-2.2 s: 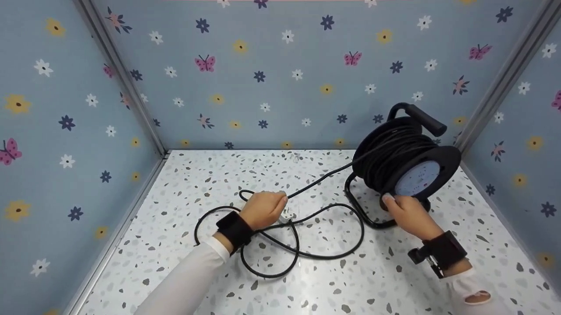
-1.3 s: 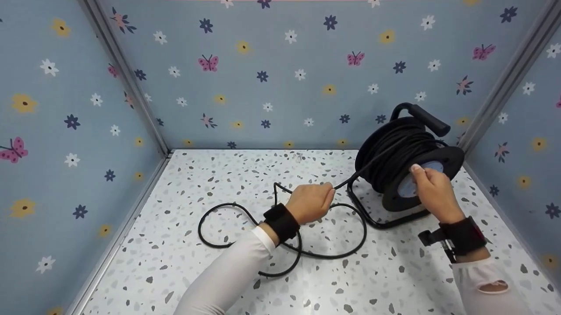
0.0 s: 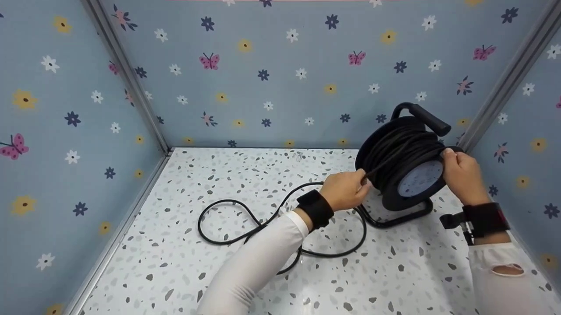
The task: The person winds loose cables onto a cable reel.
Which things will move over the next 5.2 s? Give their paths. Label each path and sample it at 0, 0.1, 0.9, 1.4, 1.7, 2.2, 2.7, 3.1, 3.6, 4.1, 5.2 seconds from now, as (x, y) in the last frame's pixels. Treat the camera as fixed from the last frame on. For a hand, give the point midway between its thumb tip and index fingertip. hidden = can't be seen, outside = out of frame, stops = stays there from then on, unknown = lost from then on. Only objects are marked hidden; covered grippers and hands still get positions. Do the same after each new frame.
black cable with white plug: (289, 220) (288, 219) (284, 223) (273, 222) (269, 224) (270, 225) (277, 223) (283, 224) (292, 226) (297, 231) (306, 235)
left hand: (358, 179) (352, 176) (286, 187) (252, 135) (227, 118) (220, 146) (245, 191) (266, 212) (288, 213) (321, 201) (357, 188)
right hand: (445, 155) (444, 155) (442, 155) (440, 155) (440, 155) (445, 155) (450, 156) (454, 159) (453, 172) (432, 190) (400, 199)

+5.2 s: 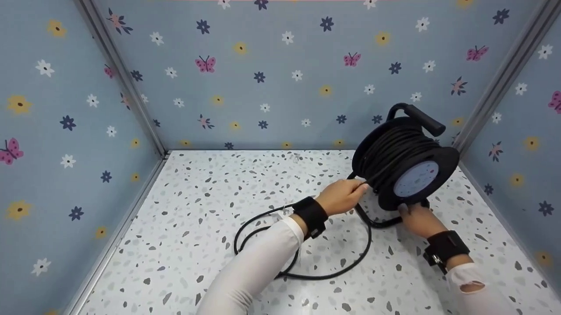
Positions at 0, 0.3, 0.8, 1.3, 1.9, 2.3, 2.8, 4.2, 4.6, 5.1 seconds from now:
black cable with white plug: (303, 236) (301, 236) (285, 226) (271, 218) (256, 221) (259, 224) (265, 225) (298, 228) (297, 229) (289, 222)
left hand: (354, 188) (336, 198) unknown
right hand: (397, 199) (395, 197) (393, 198) (393, 197) (393, 200) (390, 197) (383, 206) (413, 161) (422, 158) (424, 158)

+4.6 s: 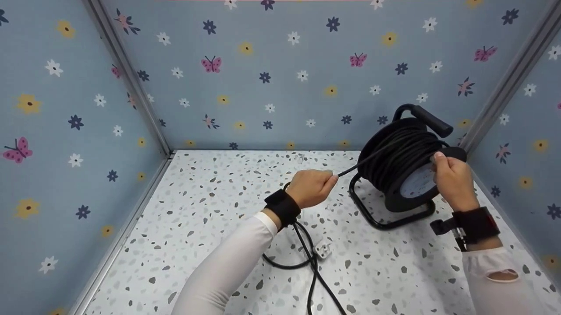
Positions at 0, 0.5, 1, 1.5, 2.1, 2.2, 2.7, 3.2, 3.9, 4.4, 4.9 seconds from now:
black cable with white plug: (302, 229) (294, 222) (287, 219) (262, 179) (259, 174) (260, 175) (282, 191) (288, 199) (290, 201) (289, 204) (295, 208)
left hand: (322, 179) (295, 183) (273, 178) (253, 136) (249, 144) (249, 147) (276, 187) (297, 207) (327, 211) (348, 199) (365, 192)
right hand: (429, 160) (431, 159) (430, 160) (431, 160) (440, 159) (444, 158) (453, 157) (458, 161) (454, 177) (439, 190) (423, 198)

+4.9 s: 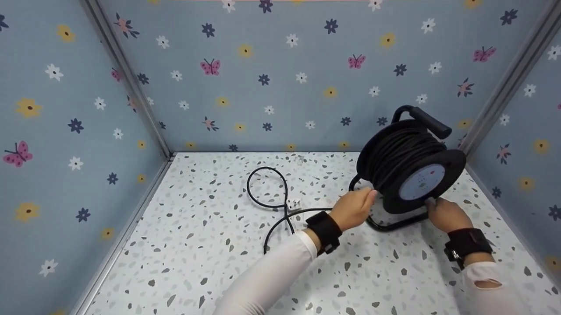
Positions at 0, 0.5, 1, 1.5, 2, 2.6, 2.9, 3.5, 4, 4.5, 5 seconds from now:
black cable with white plug: (294, 210) (295, 209) (289, 203) (277, 178) (273, 177) (284, 191) (293, 205) (308, 206) (320, 201) (329, 198) (332, 192)
left hand: (364, 193) (349, 199) (295, 197) (253, 146) (227, 155) (231, 196) (245, 213) (270, 214) (289, 212) (311, 203) (337, 199)
right hand: (423, 200) (422, 201) (420, 202) (421, 200) (418, 203) (414, 202) (411, 204) (395, 203) (388, 209) (389, 200) (397, 183)

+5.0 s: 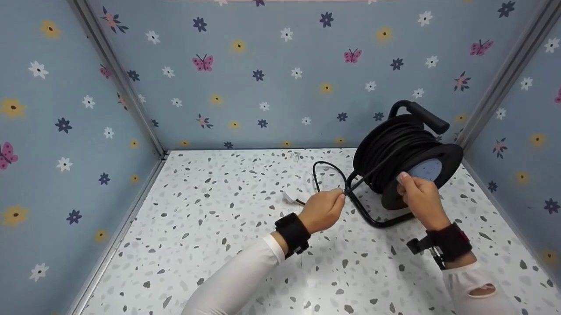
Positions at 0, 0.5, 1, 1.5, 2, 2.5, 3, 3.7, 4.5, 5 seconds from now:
black cable with white plug: (329, 190) (330, 197) (307, 171) (291, 167) (304, 175) (321, 200) (329, 195) (335, 198) (265, 169) (259, 158)
left hand: (334, 196) (332, 218) (280, 171) (251, 138) (268, 180) (306, 207) (331, 205) (355, 200) (251, 157) (240, 156)
right hand: (394, 180) (399, 176) (401, 174) (402, 174) (416, 161) (437, 153) (455, 157) (450, 170) (451, 172) (443, 180)

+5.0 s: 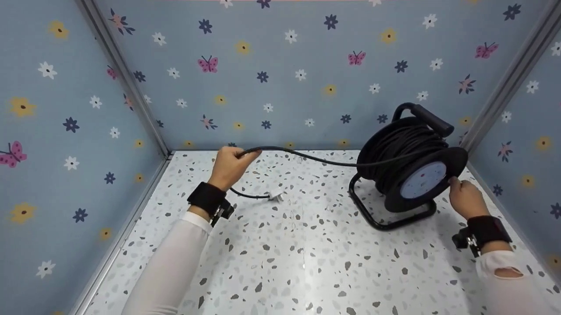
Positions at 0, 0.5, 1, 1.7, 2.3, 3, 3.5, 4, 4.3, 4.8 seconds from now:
black cable with white plug: (263, 159) (293, 188) (310, 198) (331, 195) (342, 200) (328, 194) (328, 174) (365, 197) (375, 195) (383, 203)
left hand: (244, 157) (268, 192) (288, 200) (327, 194) (358, 191) (318, 206) (315, 182) (357, 202) (369, 200) (346, 201)
right hand: (447, 183) (423, 201) (407, 207) (390, 207) (388, 198) (391, 189) (409, 172) (437, 158) (448, 158) (459, 163)

